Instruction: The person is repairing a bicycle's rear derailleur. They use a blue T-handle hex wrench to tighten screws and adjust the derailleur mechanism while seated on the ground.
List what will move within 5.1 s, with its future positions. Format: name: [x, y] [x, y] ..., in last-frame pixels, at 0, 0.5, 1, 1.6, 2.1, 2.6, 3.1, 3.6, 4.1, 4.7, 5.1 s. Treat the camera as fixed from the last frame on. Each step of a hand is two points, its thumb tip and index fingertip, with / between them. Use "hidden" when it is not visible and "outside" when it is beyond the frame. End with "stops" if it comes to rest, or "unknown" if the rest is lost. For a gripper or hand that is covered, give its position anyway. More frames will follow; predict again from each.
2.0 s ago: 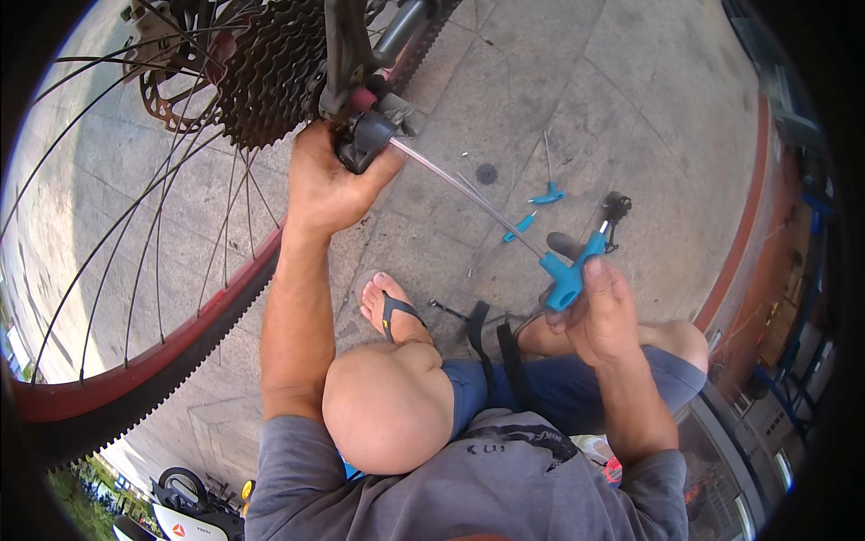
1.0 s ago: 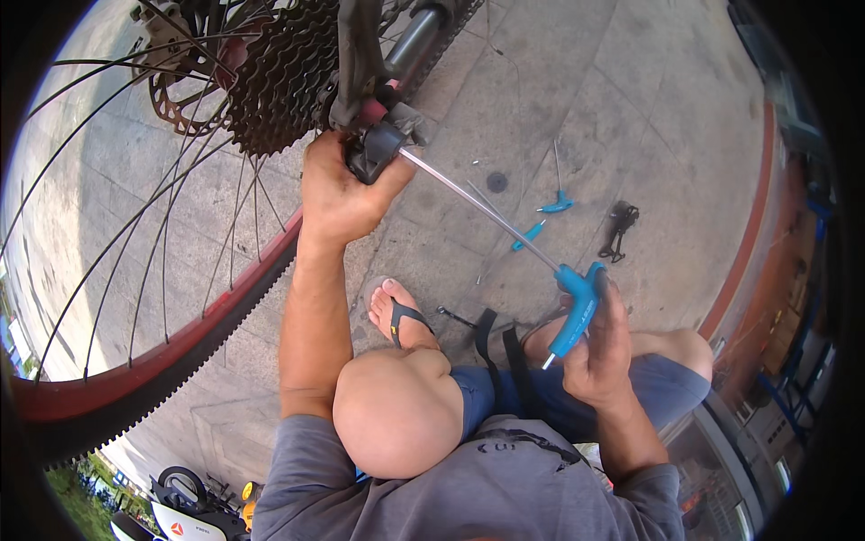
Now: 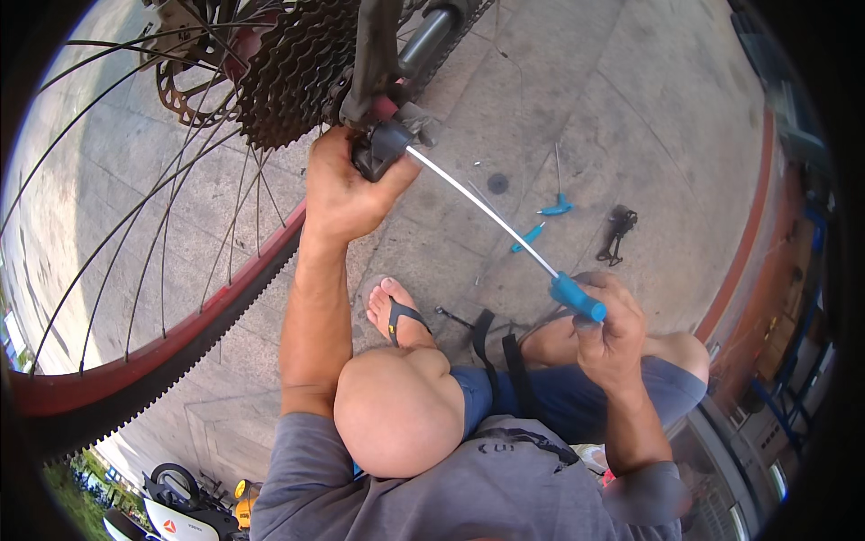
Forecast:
large blue T-handle hex wrench: [564, 287] [569, 274] [573, 277] [574, 281] [590, 286] [590, 285] [596, 280] [607, 278] [495, 249] [461, 270] [461, 270]
dark grey rear derailleur body: [383, 149] [385, 149] [383, 145] [385, 150] [395, 146] [401, 146] [407, 143] [411, 143] [397, 134] [403, 133] [395, 158]
left hand: [413, 161]/[393, 114] [412, 158]/[394, 110] [419, 149]/[401, 132] [418, 158]/[398, 119] [423, 156]/[405, 117] [429, 158]/[411, 112] [427, 156]/[419, 116] [440, 155]/[417, 113] [434, 144]/[402, 120] [438, 135]/[406, 106] [431, 174]/[397, 115]
right hand: [584, 316]/[573, 283] [553, 343]/[578, 293] [630, 264]/[587, 251] [575, 321]/[599, 266] [590, 331]/[640, 283] [627, 330]/[591, 282] [594, 325]/[652, 266] [617, 312]/[696, 256] [498, 254]/[500, 244] [387, 153]/[414, 103] [393, 140]/[398, 120]

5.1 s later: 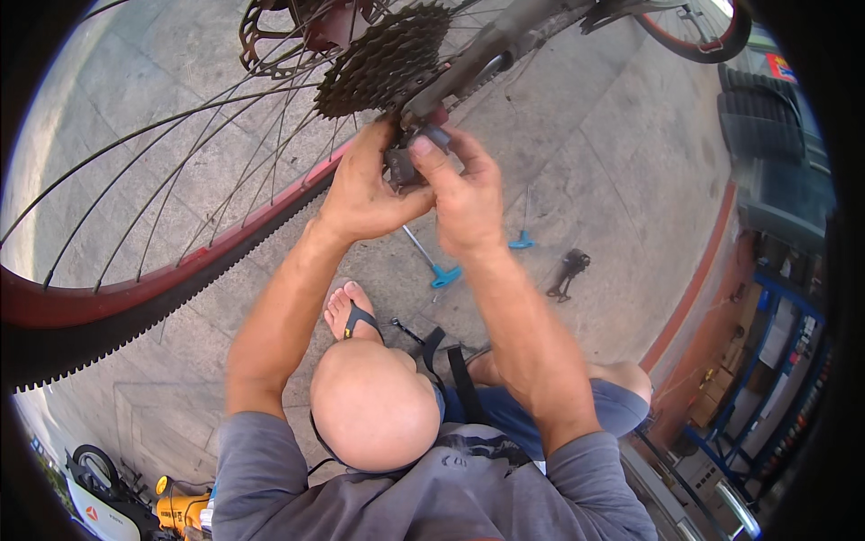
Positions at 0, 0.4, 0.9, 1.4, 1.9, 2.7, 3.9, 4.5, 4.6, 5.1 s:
large blue T-handle hex wrench: [439, 272] [439, 272] [439, 272] [439, 272] [439, 272] [439, 272] [439, 272] [439, 272] [445, 267] [465, 256]
dark grey rear derailleur body: [407, 160] [400, 157] [391, 162] [392, 162] [386, 164] [385, 173] [387, 168] [385, 166] [382, 167] [376, 165]
left hand: [434, 181]/[416, 123] [411, 179]/[396, 133] [411, 183]/[396, 134] [411, 185]/[401, 134] [395, 179]/[392, 136] [408, 206]/[385, 144] [410, 184]/[402, 135] [414, 180]/[394, 133] [409, 180]/[390, 136] [406, 180]/[383, 119]
right hand: [416, 142]/[417, 127] [417, 144]/[413, 134] [404, 149]/[404, 136] [410, 149]/[404, 135] [406, 152]/[400, 139] [425, 146]/[398, 154] [409, 156]/[412, 149] [461, 264]/[464, 244] [452, 288]/[444, 267] [452, 293]/[450, 271]

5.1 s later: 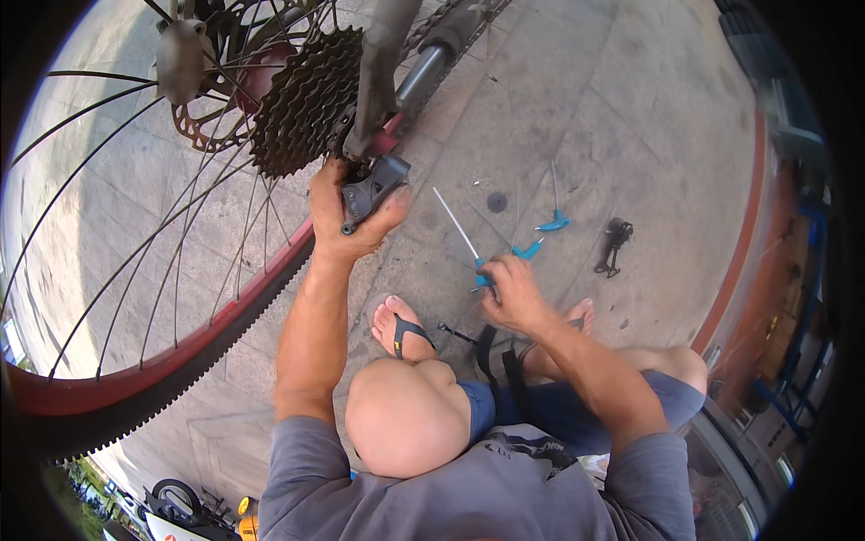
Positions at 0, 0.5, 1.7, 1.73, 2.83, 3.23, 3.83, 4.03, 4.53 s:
large blue T-handle hex wrench: [480, 265] [577, 276] [556, 293] [553, 294] [554, 300] [549, 310] [552, 312] [542, 307] [539, 309]
dark grey rear derailleur body: [372, 189] [363, 187] [381, 190] [381, 189] stops
left hand: [404, 199]/[368, 140] [401, 192]/[365, 148] [407, 199]/[378, 145] [408, 200]/[380, 145] [412, 205]/[394, 157] [411, 202]/[395, 160] [410, 202]/[394, 160] [412, 204]/[395, 158] [414, 202]/[397, 169]
right hand: [493, 290]/[486, 269] [580, 303]/[588, 267] [558, 318]/[561, 285] [557, 322]/[559, 288] [589, 307]/[573, 274] [541, 348]/[564, 293] [560, 355]/[567, 301] [553, 351]/[563, 285] [548, 352]/[534, 292]

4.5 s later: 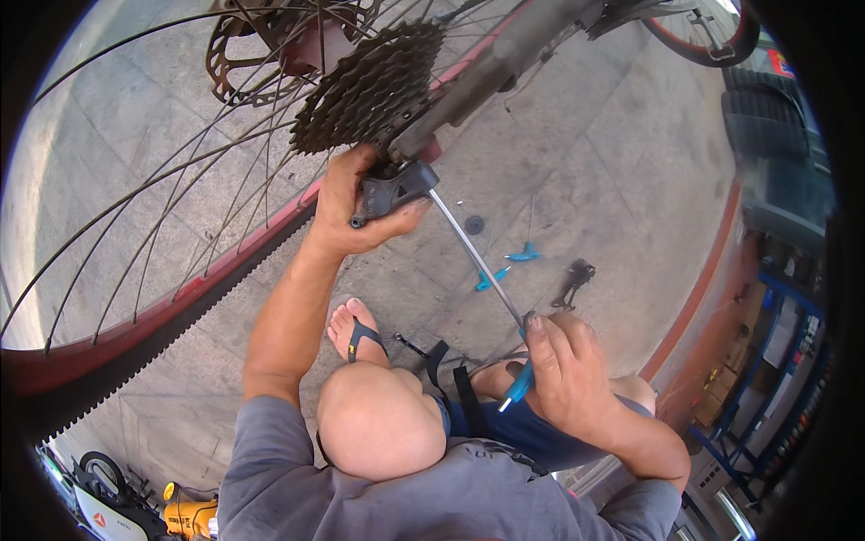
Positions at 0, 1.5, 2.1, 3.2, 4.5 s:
large blue T-handle hex wrench: [524, 331] [520, 343] [544, 323] [529, 316] [537, 327]
left hand: [418, 210]/[406, 173] [419, 213]/[420, 151] [421, 209]/[412, 157] [410, 206]/[404, 156] [424, 204]/[416, 157]
right hand: [518, 373]/[522, 316] [507, 369]/[523, 328] [564, 348]/[562, 301] [562, 312]/[520, 299] [525, 348]/[530, 311]

